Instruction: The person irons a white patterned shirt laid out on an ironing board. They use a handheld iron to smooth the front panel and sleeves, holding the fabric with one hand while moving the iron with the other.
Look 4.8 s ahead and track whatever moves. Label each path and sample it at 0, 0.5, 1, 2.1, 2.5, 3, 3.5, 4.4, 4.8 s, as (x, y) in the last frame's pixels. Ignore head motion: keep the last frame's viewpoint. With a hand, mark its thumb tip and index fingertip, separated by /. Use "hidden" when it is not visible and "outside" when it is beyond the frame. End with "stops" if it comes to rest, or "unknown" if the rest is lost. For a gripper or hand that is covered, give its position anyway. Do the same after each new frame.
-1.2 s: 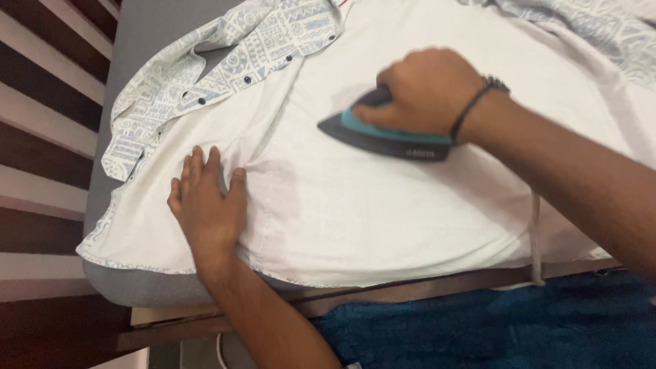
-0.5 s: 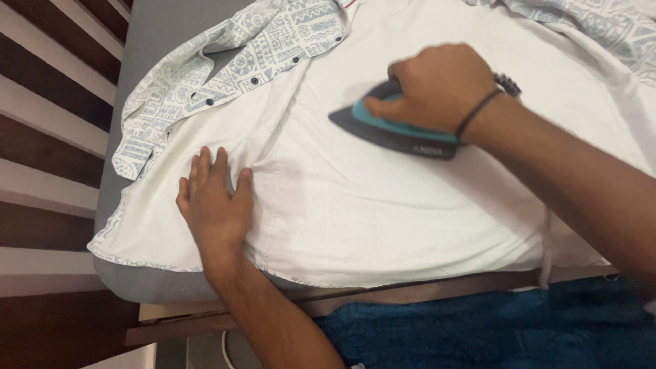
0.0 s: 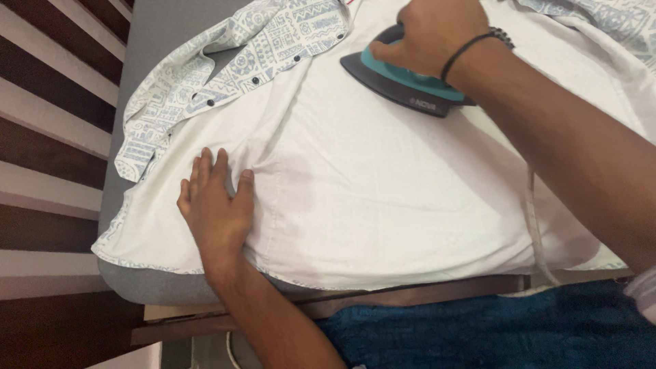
teal and dark gray iron: (406, 78) (483, 145) (477, 83) (464, 139) (432, 66) (426, 40) (369, 106) (502, 218) (537, 209)
right hand: (376, 52)/(414, 40) (460, 121)/(503, 112) (452, 53)/(494, 37) (440, 119)/(477, 104) (403, 37)/(444, 19) (393, 9)/(419, 11) (338, 78)/(380, 72) (495, 224)/(502, 190) (530, 211)/(560, 190)

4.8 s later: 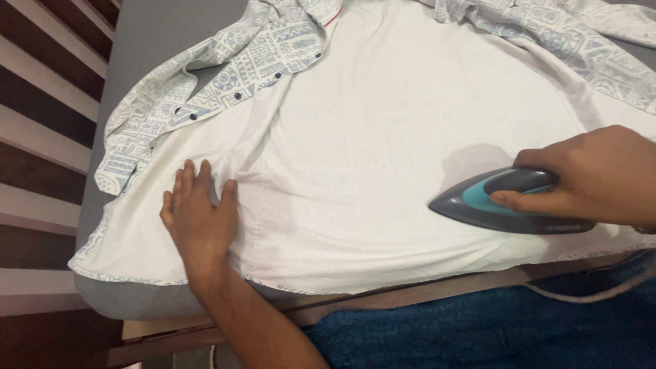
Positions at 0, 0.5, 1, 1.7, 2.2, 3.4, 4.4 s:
teal and dark gray iron: (507, 205) (415, 144) (387, 72) (478, 78) (491, 169) (443, 189) (417, 180)
right hand: (501, 207)/(528, 187) (391, 131)/(423, 111) (361, 42)/(387, 37) (457, 50)/(497, 46) (473, 149)/(511, 138) (422, 180)/(458, 156) (392, 169)/(429, 151)

